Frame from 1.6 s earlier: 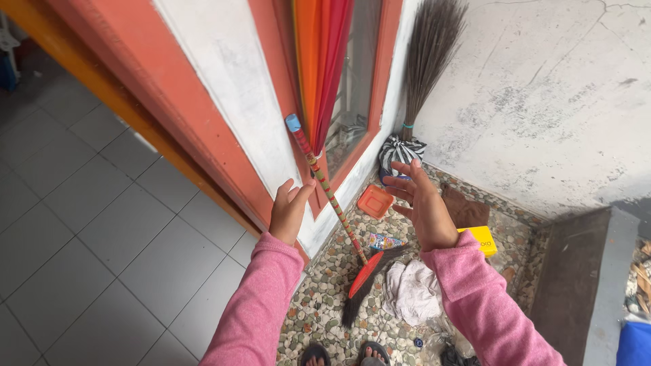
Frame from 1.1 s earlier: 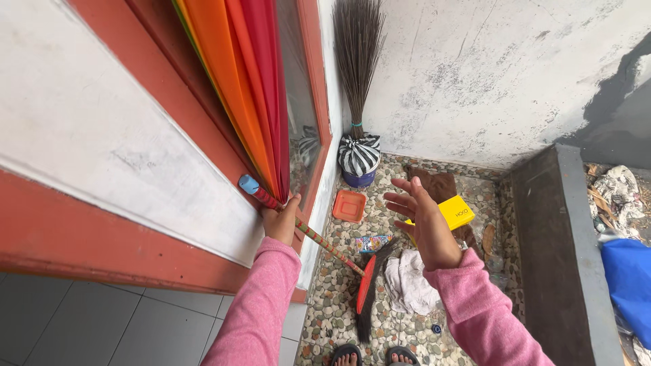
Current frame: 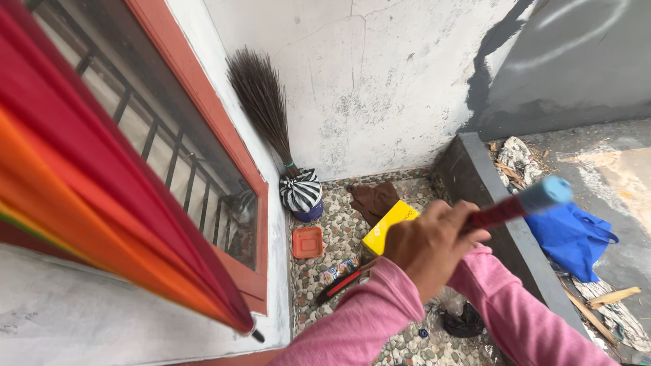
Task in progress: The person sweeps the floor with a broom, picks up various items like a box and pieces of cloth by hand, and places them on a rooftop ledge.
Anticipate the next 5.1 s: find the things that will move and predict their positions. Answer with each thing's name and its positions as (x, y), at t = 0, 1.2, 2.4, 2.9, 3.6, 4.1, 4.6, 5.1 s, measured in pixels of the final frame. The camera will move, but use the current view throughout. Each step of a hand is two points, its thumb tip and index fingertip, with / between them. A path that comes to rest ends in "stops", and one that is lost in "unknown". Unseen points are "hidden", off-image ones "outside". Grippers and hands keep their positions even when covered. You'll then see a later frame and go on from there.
red broom with black bristles and patterned handle: (371, 264) (601, 148) (403, 207) (400, 258) (386, 245) (383, 245) (274, 284) (363, 268)
left hand: (485, 237)/(467, 221) (583, 240)/(566, 197) (453, 227)/(430, 201) (377, 251)/(354, 231) (353, 232)/(331, 213) (403, 224)/(384, 194) (235, 265)/(235, 266) (226, 289)/(247, 310)
right hand: (411, 203)/(380, 213) outside (462, 221)/(451, 212) (464, 260)/(450, 262) (422, 249)/(420, 247) (403, 229)/(404, 233) (363, 168)/(359, 171) (368, 162)/(364, 166)

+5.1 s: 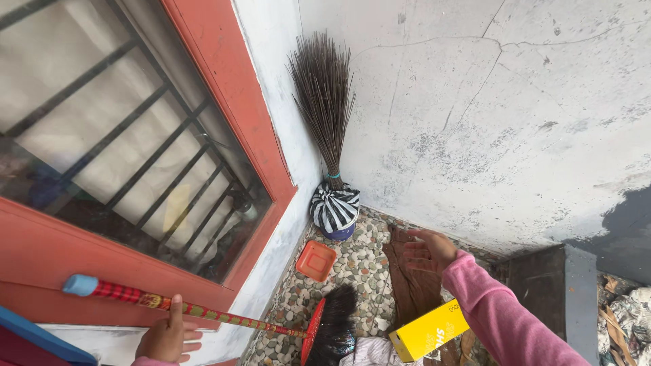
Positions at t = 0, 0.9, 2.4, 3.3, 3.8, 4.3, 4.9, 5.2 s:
orange plastic tray: (316, 261) (316, 267) (375, 268) (410, 220) (436, 217) (465, 245) (525, 327) outside
yellow shoe box: (431, 330) (431, 330) (425, 259) (477, 216) (515, 234) (581, 263) outside outside
left hand: (181, 298)/(196, 329) (308, 281)/(300, 281) (368, 290)/(362, 279) (419, 235)/(418, 222) (447, 228)/(452, 232) (454, 258)/(455, 253) (502, 344)/(497, 330) outside
right hand: (415, 234)/(409, 235) (381, 253)/(386, 253) (412, 285)/(448, 251) (509, 221)/(513, 206) (547, 252)/(529, 243) (599, 315)/(572, 296) outside outside

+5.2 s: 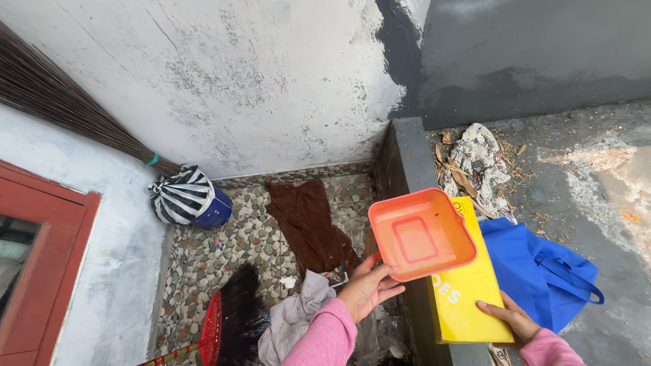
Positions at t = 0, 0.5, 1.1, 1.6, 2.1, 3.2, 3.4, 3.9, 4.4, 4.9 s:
orange plastic tray: (421, 234) (460, 276) (453, 259) stops
yellow shoe box: (466, 285) (443, 269) stops
white striped cloth: (293, 317) (293, 317) (293, 317) (293, 317) (293, 317) (189, 251) (104, 187) (24, 169) (57, 179) outside
left hand: (393, 267)/(390, 252) (432, 298)/(417, 277) (302, 225)/(279, 208) (202, 229)/(190, 213) (223, 239)/(211, 227) (186, 228)/(175, 180) (113, 147)/(118, 130) (6, 55)/(6, 8) outside (76, 31)/outside
right hand: (480, 302)/(477, 289) (506, 303)/(503, 289) (454, 192)/(462, 180) (347, 208)/(362, 195) (327, 265)/(331, 261) (216, 204)/(193, 151) (174, 131)/(120, 57) (205, 38)/(214, 29) (249, 31)/(257, 4) outside

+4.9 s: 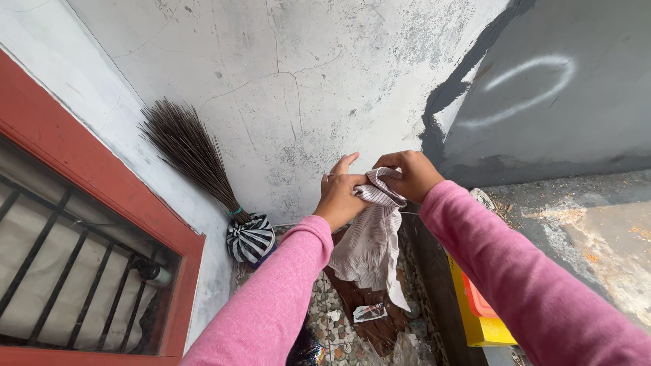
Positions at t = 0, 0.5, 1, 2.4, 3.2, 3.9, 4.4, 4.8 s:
white striped cloth: (371, 239) (359, 208) (350, 252) (390, 282) (344, 250) (373, 235) (369, 244) (451, 178)
left hand: (379, 196)/(375, 181) (373, 147)/(373, 136) (331, 179)/(317, 158) (384, 252)/(383, 236) (317, 232)/(341, 226) (352, 223)/(365, 228) (327, 208)/(340, 221) (393, 143)/(409, 162)
right hand: (384, 178)/(379, 173) (391, 254)/(383, 232) (406, 238)/(403, 226) (394, 253)/(379, 205) (346, 269)/(334, 242) (369, 257)/(363, 203) (375, 231)/(371, 217) (462, 160)/(461, 151)

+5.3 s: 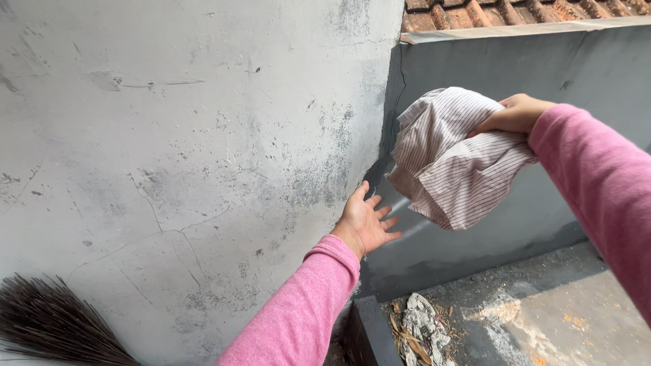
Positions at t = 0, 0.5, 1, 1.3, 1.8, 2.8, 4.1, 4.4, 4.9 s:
white striped cloth: (453, 155) outside outside outside (454, 1) hidden hidden hidden hidden
left hand: (365, 183)/(378, 199) (360, 143)/(382, 154) (388, 129)/(414, 140) (384, 122)/(412, 130) (381, 126)/(410, 132) (274, 180)/(265, 164) outside outside outside
right hand: (476, 133)/(481, 128) (481, 26)/outside (483, 14)/outside (480, 10)/outside (484, 25)/outside (409, 139)/(414, 125) outside outside outside

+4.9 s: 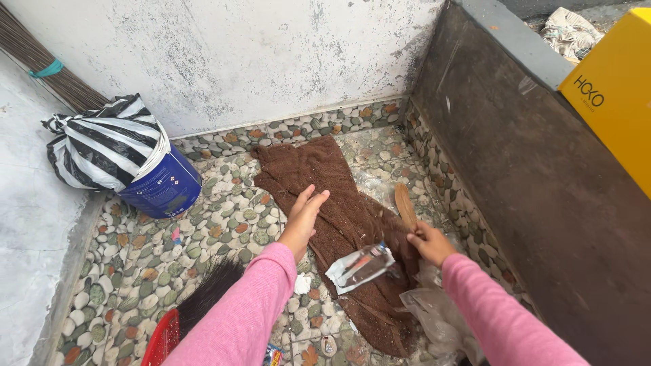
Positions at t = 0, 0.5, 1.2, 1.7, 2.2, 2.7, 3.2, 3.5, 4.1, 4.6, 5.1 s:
brown towel: (341, 213) (451, 40) hidden hidden hidden hidden hidden hidden hidden hidden hidden
left hand: (325, 194)/(312, 186) (475, 16)/outside unknown
right hand: (409, 237)/(411, 236) outside unknown

